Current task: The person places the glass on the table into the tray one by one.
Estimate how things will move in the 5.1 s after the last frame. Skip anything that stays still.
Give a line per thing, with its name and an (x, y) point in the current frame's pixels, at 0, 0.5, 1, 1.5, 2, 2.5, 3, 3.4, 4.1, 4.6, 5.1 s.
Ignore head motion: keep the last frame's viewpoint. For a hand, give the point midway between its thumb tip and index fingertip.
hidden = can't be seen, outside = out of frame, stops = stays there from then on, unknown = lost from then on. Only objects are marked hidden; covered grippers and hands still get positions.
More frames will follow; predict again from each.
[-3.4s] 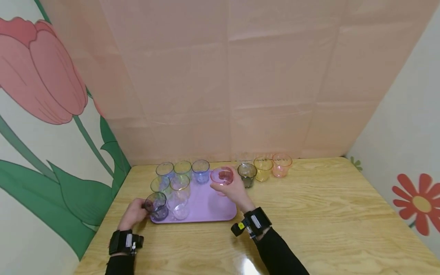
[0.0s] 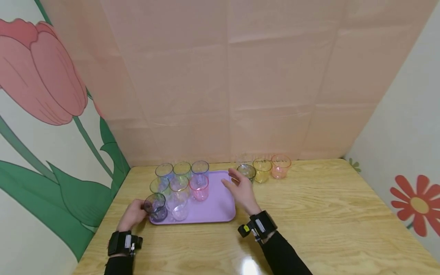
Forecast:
smoky gray glass: (247, 173) (247, 173) (244, 176) (241, 175) (240, 177) (237, 178) (226, 188) (217, 194) (209, 201) (204, 204) (199, 205)
right hand: (237, 175) (261, 168) (259, 169) (251, 171) (251, 175) (246, 174) (232, 183) (223, 192) (216, 201) (213, 204) (211, 205)

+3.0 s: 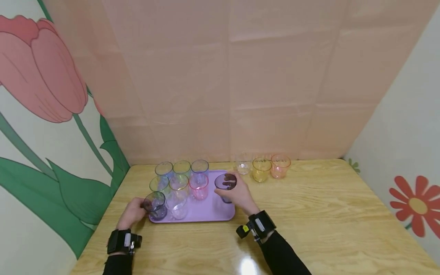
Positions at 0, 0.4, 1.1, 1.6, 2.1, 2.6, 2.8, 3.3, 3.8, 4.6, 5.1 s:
smoky gray glass: (225, 187) (217, 193) (209, 200) (203, 203) (199, 204) stops
right hand: (232, 182) (222, 191) (216, 200) (213, 203) (210, 204) (210, 204) (214, 204) (229, 192) (256, 173) (297, 162) (294, 162)

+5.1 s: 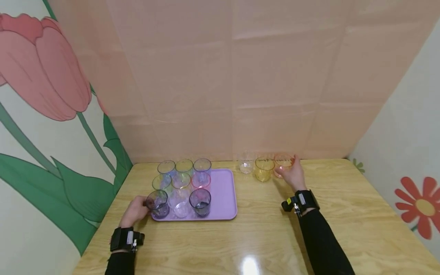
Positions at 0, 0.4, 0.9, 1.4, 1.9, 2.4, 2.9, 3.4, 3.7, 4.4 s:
peach-pink glass: (283, 166) (284, 166) (288, 167) (286, 165) (270, 165) (244, 173) (228, 178) (223, 173) (221, 170) (220, 170)
right hand: (297, 161) (296, 162) (299, 159) (296, 158) (277, 158) (251, 166) (236, 173) (231, 170) (231, 167) (229, 167)

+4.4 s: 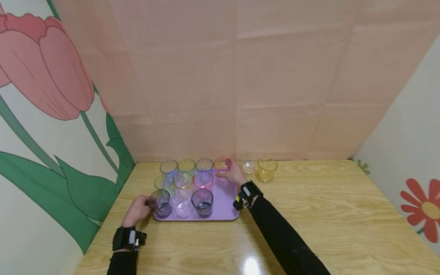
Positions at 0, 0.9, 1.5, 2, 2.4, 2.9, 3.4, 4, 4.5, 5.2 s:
yellow glass: (267, 170) (267, 170) (267, 170) (267, 170) (267, 170) (267, 170) (267, 170) (267, 177) (259, 178) (235, 182)
right hand: (232, 167) (238, 165) (248, 164) (264, 160) (281, 160) (283, 162) (278, 164) (278, 169) (266, 170) (243, 178)

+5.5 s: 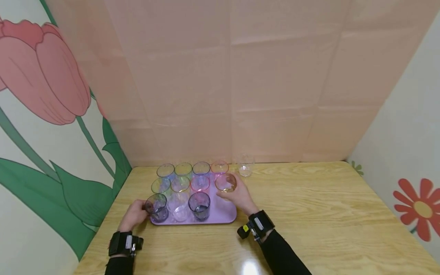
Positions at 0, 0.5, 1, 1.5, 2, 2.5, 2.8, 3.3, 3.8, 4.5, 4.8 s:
right hand: (233, 183) (230, 185) (231, 184) (232, 184) (239, 185) (253, 175) (264, 170) (263, 162) (258, 161) stops

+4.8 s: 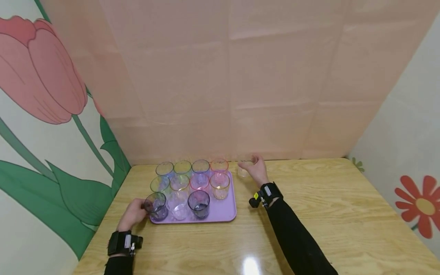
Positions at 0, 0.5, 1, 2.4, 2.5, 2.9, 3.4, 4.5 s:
clear glass: (245, 165) (246, 166) (247, 171) (243, 183) (242, 184) (238, 191) (232, 197) hidden
right hand: (258, 159) (256, 160) (255, 165) (247, 178) (246, 180) (242, 189) (238, 195) unknown

